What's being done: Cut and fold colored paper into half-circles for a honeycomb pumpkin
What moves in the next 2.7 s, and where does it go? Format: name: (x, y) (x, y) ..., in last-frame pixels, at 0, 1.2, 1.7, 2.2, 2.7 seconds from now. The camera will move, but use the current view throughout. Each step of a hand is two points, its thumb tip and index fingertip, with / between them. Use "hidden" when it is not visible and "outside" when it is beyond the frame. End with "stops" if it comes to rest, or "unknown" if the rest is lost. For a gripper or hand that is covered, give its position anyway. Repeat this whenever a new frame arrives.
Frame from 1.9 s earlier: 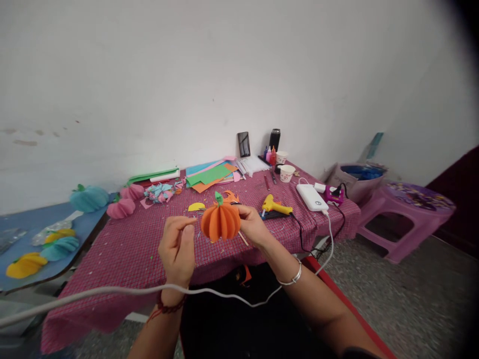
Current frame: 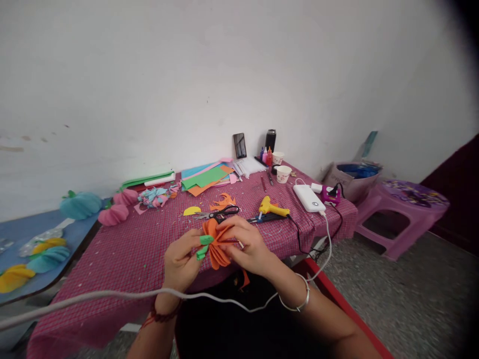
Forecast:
orange paper pumpkin: (216, 243) (222, 240) (221, 227) (217, 231) (220, 231)
left hand: (207, 244)/(213, 246) (206, 239)/(210, 246) (207, 242)/(207, 246) (213, 235)/(215, 240) (209, 238)/(211, 247)
right hand: (222, 243)/(219, 244) (225, 233)/(224, 236) (230, 223)/(230, 228) (228, 232)/(226, 235) (229, 230)/(226, 232)

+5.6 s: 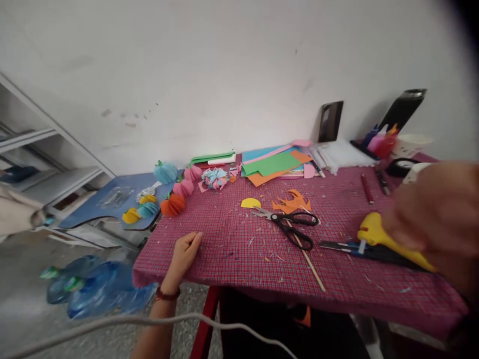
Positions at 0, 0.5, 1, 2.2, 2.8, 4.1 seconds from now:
black-handled scissors: (288, 222) (288, 222) (288, 222) (356, 182) (363, 191) (370, 194)
yellow paper half-circle: (251, 202) (251, 202) (251, 202) (249, 195) (304, 155) (306, 157)

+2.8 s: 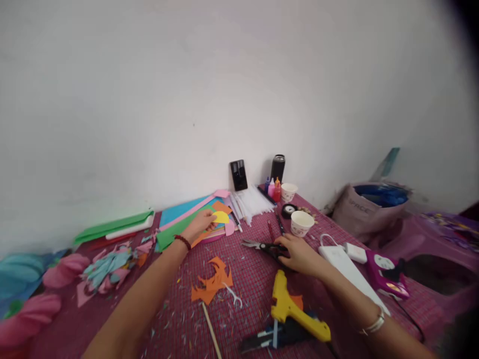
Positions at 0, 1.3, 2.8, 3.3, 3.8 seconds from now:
orange paper scraps: (213, 281) (208, 275) (198, 257) (188, 272) (179, 288)
left hand: (218, 215)/(216, 219) (206, 278)/(208, 268) (203, 255)/(204, 247) (193, 273)/(207, 260) (171, 281)/(171, 266)
right hand: (282, 256)/(274, 247) (215, 296)/(209, 271) (198, 252)/(192, 259) unknown

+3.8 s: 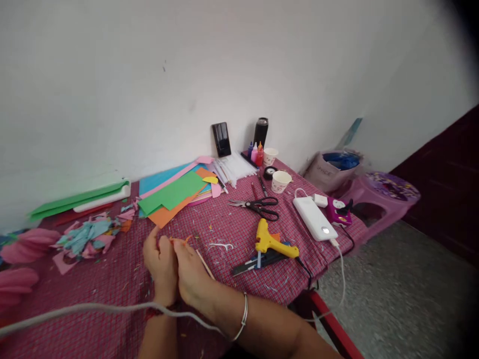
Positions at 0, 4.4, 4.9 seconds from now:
thin wooden stick: (205, 264) (253, 209) (250, 206)
right hand: (175, 243)/(163, 245) (274, 223)/(271, 224) (244, 301)/(232, 296)

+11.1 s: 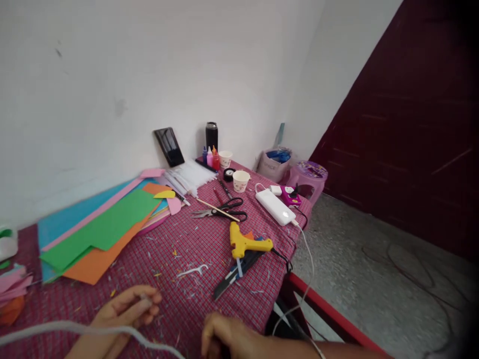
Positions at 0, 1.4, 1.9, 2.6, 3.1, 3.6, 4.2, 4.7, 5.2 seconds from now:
small translucent plastic piece: (147, 299) hidden hidden hidden hidden hidden outside outside outside
left hand: (160, 302)/(157, 296) outside outside outside/(194, 346) outside outside outside outside outside
right hand: outside/(209, 357) outside outside outside outside outside outside outside outside

